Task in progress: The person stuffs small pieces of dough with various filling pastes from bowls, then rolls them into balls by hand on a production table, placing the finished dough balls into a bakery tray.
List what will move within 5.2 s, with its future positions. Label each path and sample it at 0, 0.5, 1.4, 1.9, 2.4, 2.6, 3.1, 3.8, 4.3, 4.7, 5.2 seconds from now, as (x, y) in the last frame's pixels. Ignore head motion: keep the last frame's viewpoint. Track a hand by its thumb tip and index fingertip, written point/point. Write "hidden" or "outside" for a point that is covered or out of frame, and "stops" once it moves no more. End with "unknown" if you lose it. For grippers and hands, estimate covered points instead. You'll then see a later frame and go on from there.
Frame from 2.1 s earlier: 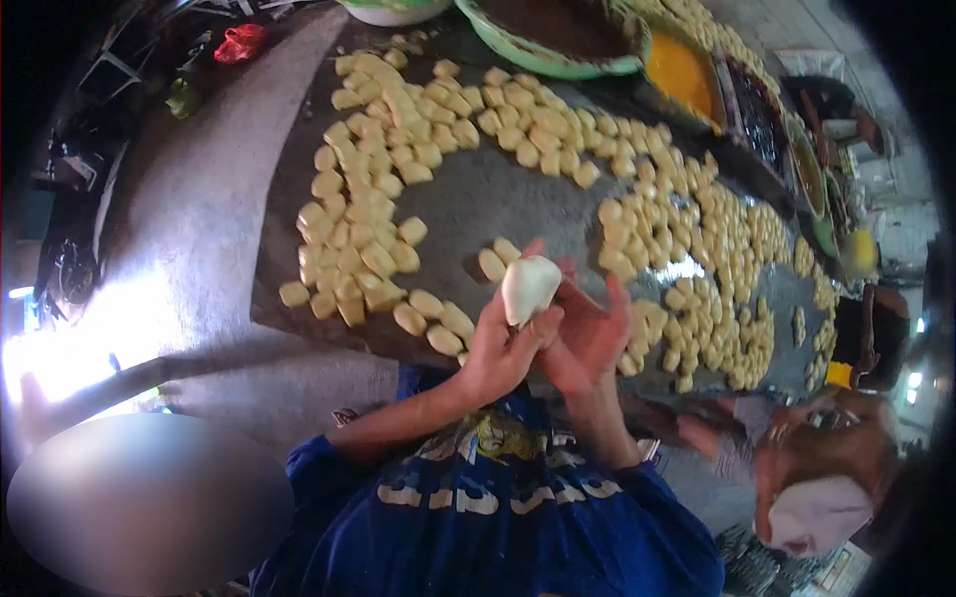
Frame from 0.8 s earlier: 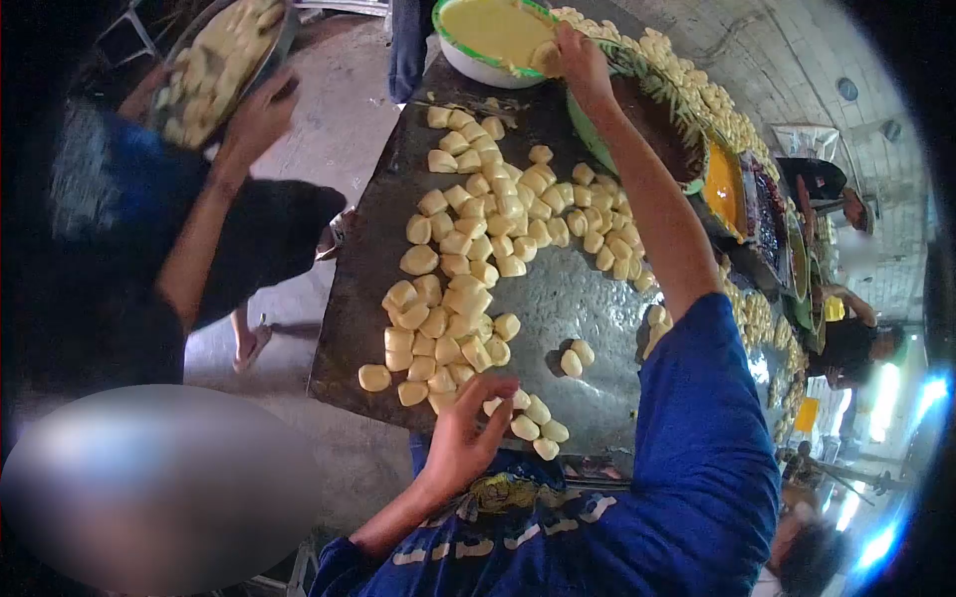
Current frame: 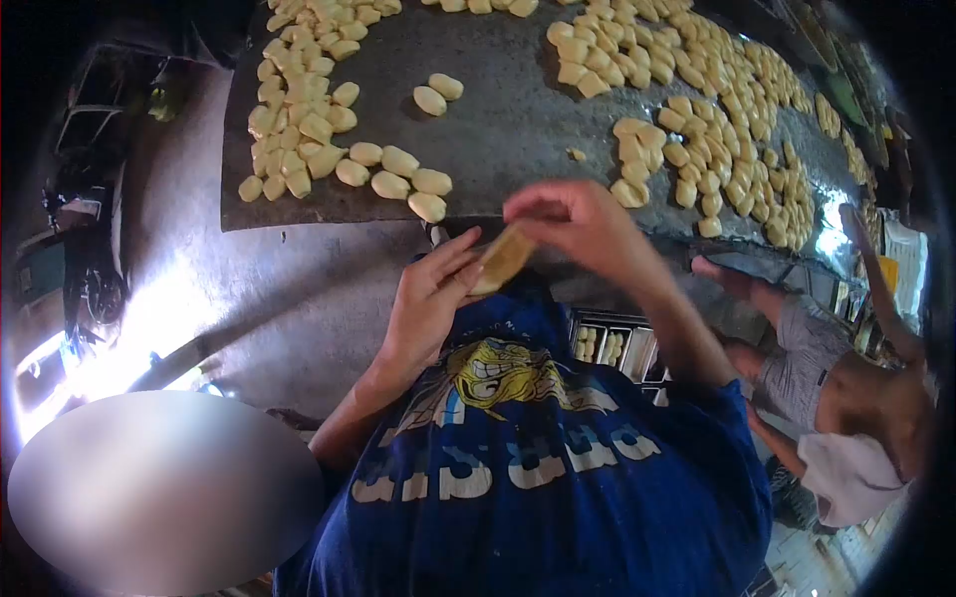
dough piece with pale yellow filling: (502, 260) (445, 288) (307, 279) (509, 279) (530, 239) (512, 201) (462, 117) stops
dough piece with chocolate filling: hidden hidden hidden hidden hidden hidden hidden (673, 146) (697, 166) (681, 159) (467, 121)
left hand: (473, 259)/(486, 243) (433, 292)/(448, 269) (275, 292)/(294, 264) (483, 276)/(501, 266) (534, 236)/(539, 220) (521, 213)/(519, 181) (451, 131)/(459, 90) (476, 157)/(478, 108) (665, 192)/(678, 161) (686, 190)/(686, 164) (521, 112)/(521, 84)
right hand: (516, 238)/(500, 222) (440, 324)/(432, 314) (312, 320)/(282, 323) (495, 267)/(497, 251) (555, 252)/(549, 240) (527, 213)/(529, 201) (470, 133)/(478, 110) (657, 141)/(673, 135) (723, 180)/(742, 172) (685, 192)/(697, 173) (519, 101)/(492, 94)

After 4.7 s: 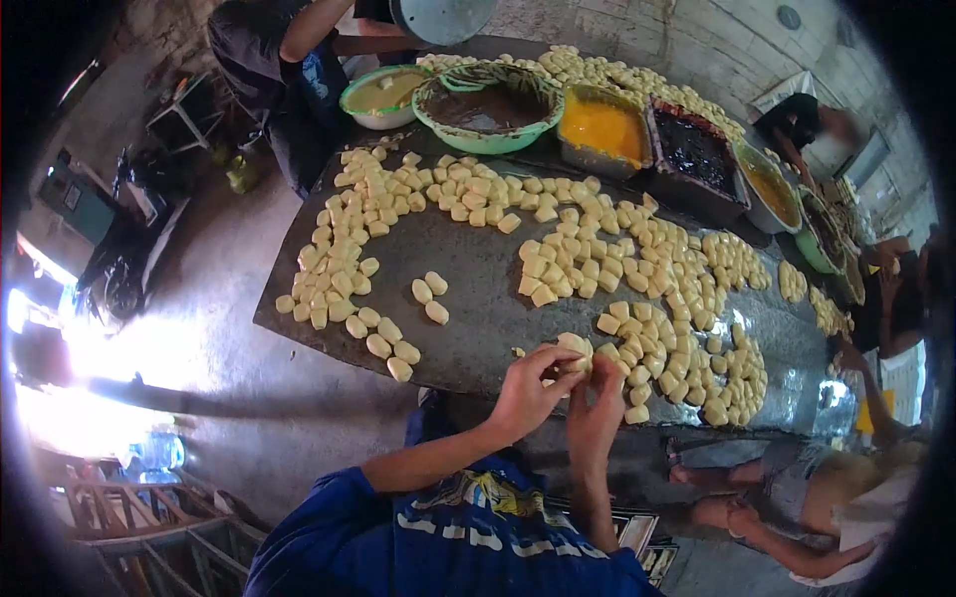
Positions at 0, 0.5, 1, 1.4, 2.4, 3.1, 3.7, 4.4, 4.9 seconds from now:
dough piece with chocolate filling: (574, 352) (427, 323) (436, 92) (449, 104) (435, 380) (452, 386) (420, 361) (481, 425) (474, 411)
left hand: (573, 375)/(578, 356) (441, 315)/(446, 298) (335, 246)/(338, 224) (319, 282)/(324, 271) (413, 367)/(425, 362) (447, 385)/(459, 374) (415, 362)/(431, 345) (469, 418)/(486, 414) (466, 396)/(478, 383)
right hand: (576, 378)/(586, 362) (447, 308)/(435, 301) (427, 78)/(430, 87) (434, 94)/(442, 103) (456, 368)/(446, 360) (439, 403)/(441, 387) (412, 348)/(406, 327) (478, 418)/(477, 398) (479, 393)/(481, 395)

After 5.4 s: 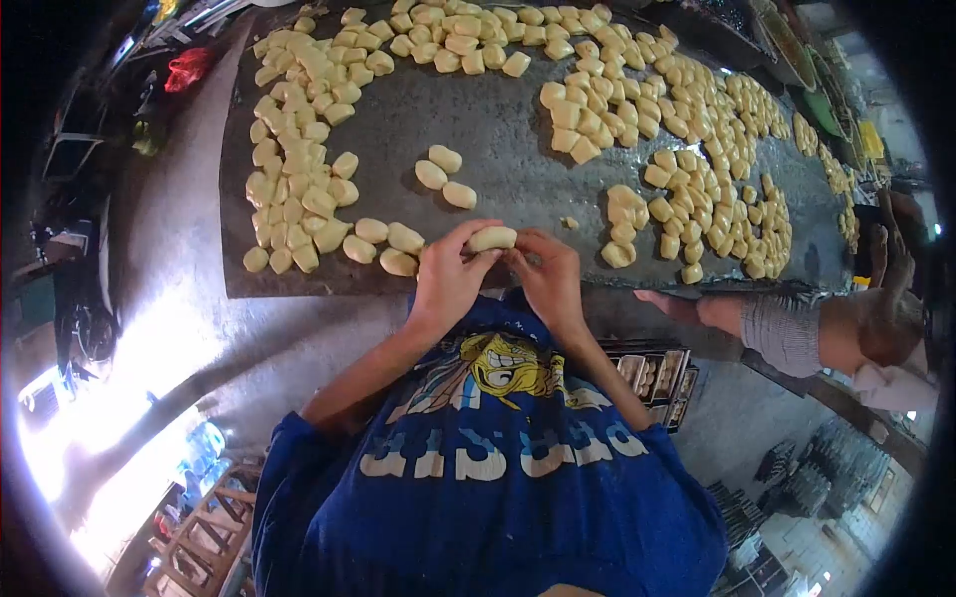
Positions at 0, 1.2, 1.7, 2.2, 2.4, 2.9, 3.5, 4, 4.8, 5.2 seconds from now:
dough piece with chocolate filling: (491, 239) (471, 180) stops
dough piece with chocolate filling: (618, 255) (618, 256) (632, 270) (675, 299) (630, 273) (429, 184) outside outside (414, 260) (551, 345)
left hand: (496, 252)/(497, 225) (530, 241)/(530, 202) (624, 276)/(626, 253) (672, 309)/(679, 278) (701, 364)/(716, 344) (485, 197)/(478, 157) (295, 201)/(292, 176) (292, 185)/(291, 159) (401, 253)/(418, 242) (534, 336)/(549, 325)
right hand: (504, 252)/(506, 242) (623, 258)/(640, 251) (674, 269)/(683, 266) (666, 310)/(674, 293) (663, 352)/(662, 338) (497, 181)/(446, 168) outside outside (448, 254)/(420, 242) (556, 363)/(556, 349)

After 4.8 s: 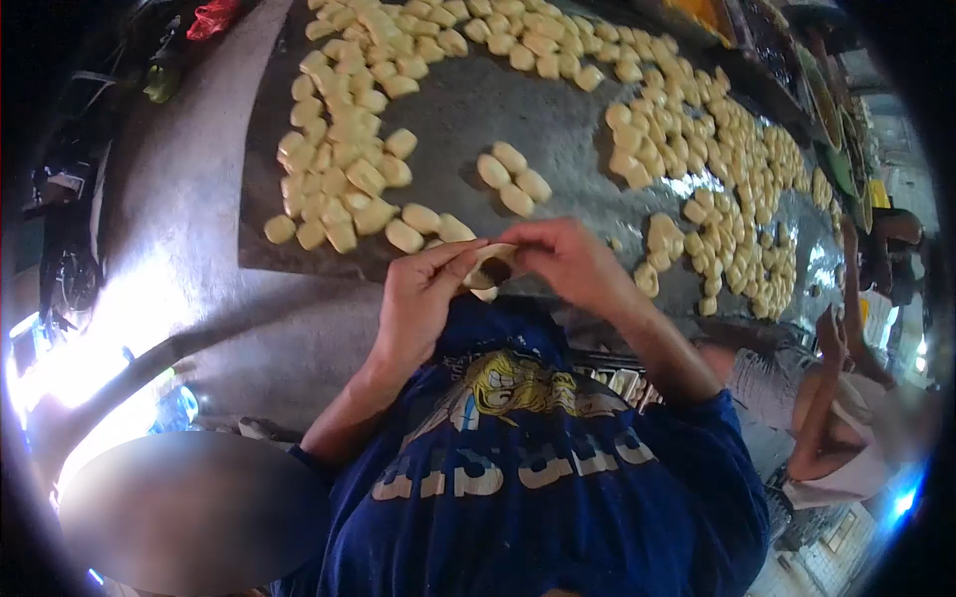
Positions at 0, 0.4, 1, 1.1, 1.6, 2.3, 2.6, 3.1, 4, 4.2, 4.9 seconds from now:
dough piece with chocolate filling: (490, 266) (591, 356) (564, 308) (554, 297) (544, 293) (599, 362) (570, 329) (487, 183) (462, 147) (456, 139) (456, 139)
dough piece with pale yellow filling: (589, 76) (589, 76) (589, 76) (589, 76) (589, 76) (589, 76) (589, 76) (589, 76) (589, 77) (600, 115) (654, 374)
left hand: (474, 255)/(489, 245) (591, 356)/(603, 346) (575, 321)/(582, 290) (559, 302)/(564, 271) (531, 291)/(557, 276) (599, 357)/(602, 344) (576, 332)/(580, 307) (490, 202)/(497, 174) (465, 173)/(471, 125) (519, 193)/(514, 148) (686, 378)/(696, 357)
right hand: (521, 264)/(491, 246) (602, 381)/(609, 370) (593, 319)/(603, 305) (585, 307)/(593, 288) (539, 336)/(525, 335) (615, 351)/(611, 352) (592, 340)/(590, 325) (517, 204)/(519, 178) (583, 77)/(602, 75) (601, 126)/(609, 105) (675, 369)/(660, 332)

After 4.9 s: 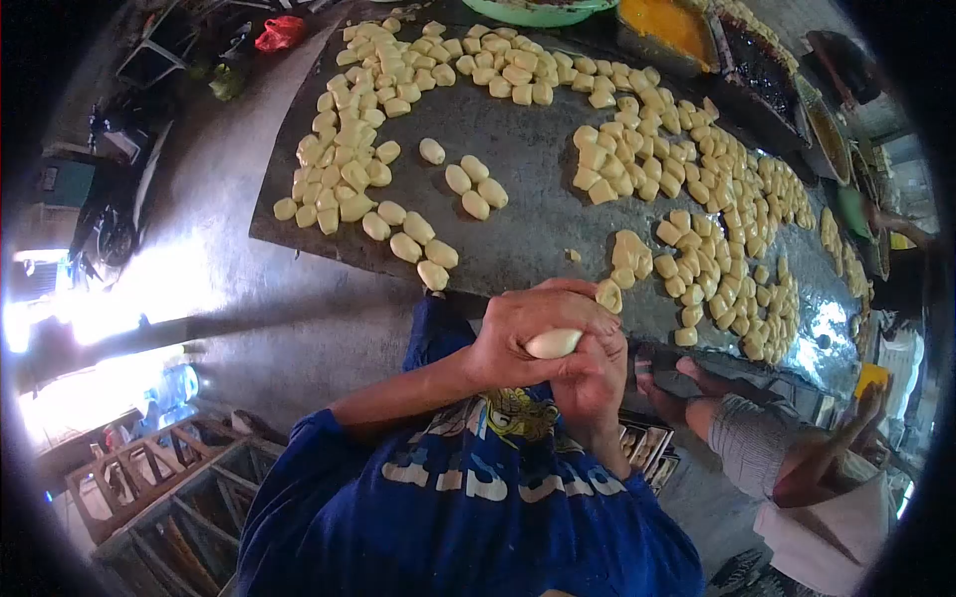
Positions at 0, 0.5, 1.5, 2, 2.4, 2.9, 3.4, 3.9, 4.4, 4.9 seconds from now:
dough piece with pale yellow filling: (553, 343) (392, 3) (345, 0) (419, 251) (469, 323) (427, 265) (376, 204) (473, 282) (528, 344) (434, 234)
left hand: (592, 352)/(602, 325) (349, 146)/(327, 78) (292, 129)/(306, 120) (394, 242)/(409, 238) (460, 306)/(482, 305) (425, 265)/(445, 240) (375, 213)/(393, 205) (455, 290)/(479, 273) (514, 326)/(523, 305) (440, 249)/(448, 220)
right hand: (582, 343)/(567, 303) outside outside (448, 236)/(434, 228) (474, 349)/(475, 329) (440, 255)/(448, 233) (360, 224)/(339, 204) (468, 326)/(452, 310) (524, 316)/(527, 313) (445, 250)/(451, 232)

